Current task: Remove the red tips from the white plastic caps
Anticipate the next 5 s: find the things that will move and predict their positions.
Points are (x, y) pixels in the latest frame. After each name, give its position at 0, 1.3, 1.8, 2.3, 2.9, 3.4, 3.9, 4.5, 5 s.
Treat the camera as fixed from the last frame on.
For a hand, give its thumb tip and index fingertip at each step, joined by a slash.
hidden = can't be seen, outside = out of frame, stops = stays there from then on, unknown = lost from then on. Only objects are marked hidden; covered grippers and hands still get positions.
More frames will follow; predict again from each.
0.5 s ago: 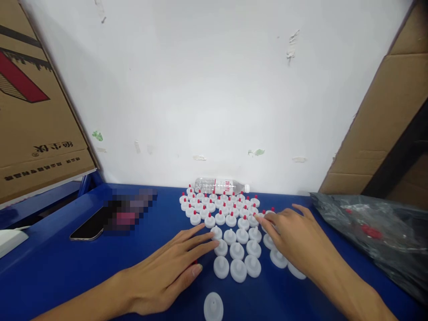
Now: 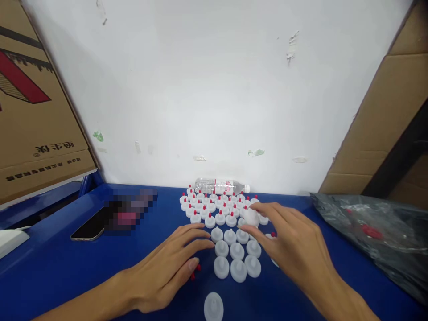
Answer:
white plastic cap: (251, 217) hidden (215, 258) (214, 261) (212, 265) (206, 242) (205, 238) stops
white plastic cap: (195, 218) (195, 218) (195, 218) (195, 218) (195, 218) (195, 218) (196, 220) (188, 226) (214, 282)
left hand: (197, 262)/(215, 248) (195, 271)/(202, 276) (180, 237)/(178, 270) (194, 258)/(202, 264) (197, 251)/(207, 251) (197, 240)/(202, 242) (189, 233)/(204, 215) (191, 224)/(193, 225) (198, 276)/(206, 267)
right hand: (247, 221)/(253, 208) (211, 280)/(201, 278) (222, 270)/(211, 269) (246, 226)/(236, 214) (203, 287)/(200, 260) (218, 268)/(210, 245) (239, 238)/(231, 227) (232, 245)/(224, 240) (205, 289)/(206, 266)

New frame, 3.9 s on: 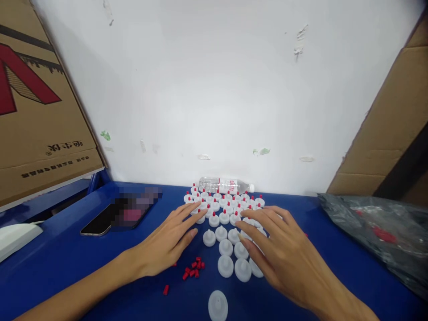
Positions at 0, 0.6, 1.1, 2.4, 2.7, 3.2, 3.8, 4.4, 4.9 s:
white plastic cap: (200, 218) (192, 224) (219, 280) (229, 248) (221, 262) (216, 245) (212, 250) (212, 254) (211, 254)
left hand: (193, 231)/(208, 214) (195, 222)/(197, 223) (202, 274)/(211, 265) (193, 248)/(202, 251) (204, 259)/(208, 264) (201, 244)/(209, 246) (205, 250)/(217, 252) (202, 254)/(219, 256) (194, 251)/(216, 251)
right hand: (244, 237)/(236, 225) (236, 243)/(229, 238) (210, 286)/(211, 264) (235, 247)/(220, 231) (225, 259)/(208, 237) (228, 255)/(216, 228) (241, 243)/(224, 224) (254, 218)/(247, 209) (246, 230)/(242, 221)

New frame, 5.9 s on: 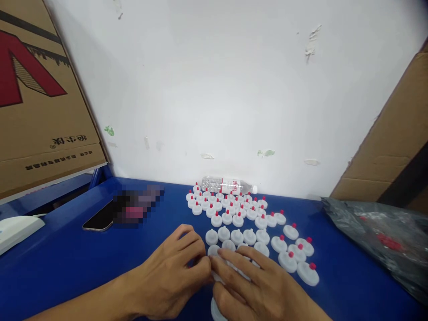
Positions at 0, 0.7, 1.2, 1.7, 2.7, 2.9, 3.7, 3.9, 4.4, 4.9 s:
white plastic cap: (219, 275) (241, 238) (250, 223) stops
white plastic cap: (261, 222) hidden hidden hidden (222, 260) (233, 250) (262, 221) stops
left hand: (202, 268)/(203, 282) (199, 260)/(201, 268) (199, 250)/(196, 263) (197, 251)/(196, 263) (206, 259)/(212, 258) (207, 267)/(205, 279) (199, 245)/(195, 254) (200, 244)/(195, 256) (200, 248)/(193, 261) (198, 255)/(197, 261)
right hand: (218, 286)/(212, 287) (255, 226)/(246, 213) (253, 231)/(243, 220) (257, 226)/(248, 215) (224, 265)/(214, 263) (218, 276)/(208, 276) (263, 220)/(258, 221) (264, 221)/(256, 221) (270, 215)/(264, 213) (271, 235)/(278, 240)

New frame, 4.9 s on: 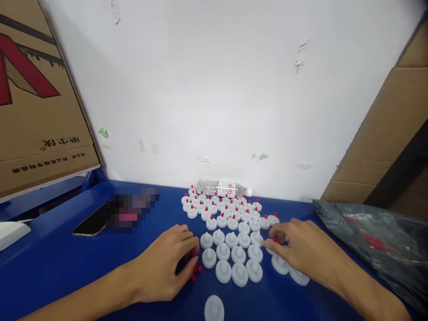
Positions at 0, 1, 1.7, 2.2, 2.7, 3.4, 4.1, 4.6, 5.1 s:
white plastic cap: (273, 245) (251, 239) (211, 292) (257, 223) (267, 233) stops
white plastic cap: (284, 234) (284, 234) (284, 234) hidden hidden (284, 233) (280, 221) (225, 265) (213, 286)
left hand: (192, 259)/(191, 266) (194, 258)/(193, 270) (195, 284)/(190, 297) (182, 225)/(169, 251) (192, 254)/(194, 263) (191, 255)/(204, 255) (189, 262)/(204, 257) (193, 271)/(203, 267) (198, 273)/(187, 293)
right hand: (265, 238)/(272, 243) (247, 244)/(243, 233) (200, 298)/(206, 282) (257, 228)/(246, 222) (268, 225)/(268, 229) (285, 229)/(288, 231) (279, 224)/(285, 225) (218, 270)/(220, 257) (211, 283)/(207, 269)

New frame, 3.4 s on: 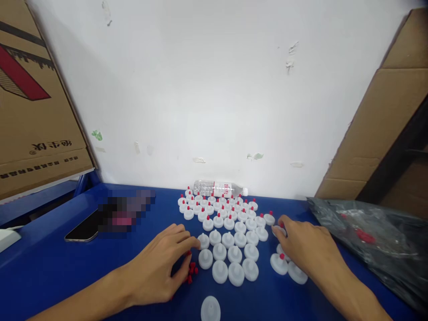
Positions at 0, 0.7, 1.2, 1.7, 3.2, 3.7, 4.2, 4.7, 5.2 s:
white plastic cap: (280, 231) (276, 220) (221, 265) (209, 287) (272, 230) stops
white plastic cap: (292, 245) (292, 245) (292, 245) (292, 245) hidden (293, 243) (290, 215) (240, 244) (244, 236)
left hand: (188, 257)/(201, 256) (186, 264)/(201, 258) (189, 272)/(199, 268) (193, 274)/(183, 295) (188, 251)/(182, 264) (184, 258)/(178, 268) (188, 244)/(179, 264) (191, 255)/(192, 266) (196, 282)/(201, 288)
right hand: (280, 227)/(283, 229) (275, 222)/(280, 223) (214, 270)/(215, 257) (206, 284)/(203, 270) (279, 224)/(277, 226) (291, 235)/(293, 240) (292, 216)/(284, 207) (233, 250)/(230, 232) (198, 299)/(207, 273)

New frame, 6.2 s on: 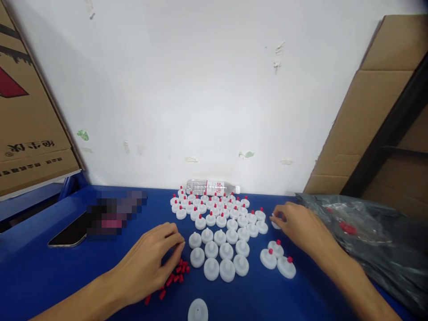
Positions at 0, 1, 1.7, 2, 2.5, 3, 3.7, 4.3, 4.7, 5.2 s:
white plastic cap: (277, 222) (269, 227) stops
white plastic cap: (276, 249) (279, 253) (262, 204) (211, 267) (205, 269) (198, 271) (254, 215) (264, 240) stops
left hand: (180, 243)/(182, 255) (179, 249)/(182, 256) (180, 252)/(185, 264) (189, 282)/(193, 272) (188, 281)/(185, 287) (179, 268)/(189, 270) (170, 246)/(168, 267) (181, 245)/(189, 252) (182, 245)/(183, 254) (179, 247)/(185, 250)
right hand: (278, 213)/(276, 219) (273, 244)/(271, 245) (261, 206)/(259, 206) (212, 257)/(205, 261) (203, 271)/(191, 269) (195, 272)/(191, 264) (251, 216)/(247, 218) (267, 233)/(265, 238) (259, 233)/(265, 245) (274, 269)/(262, 260)

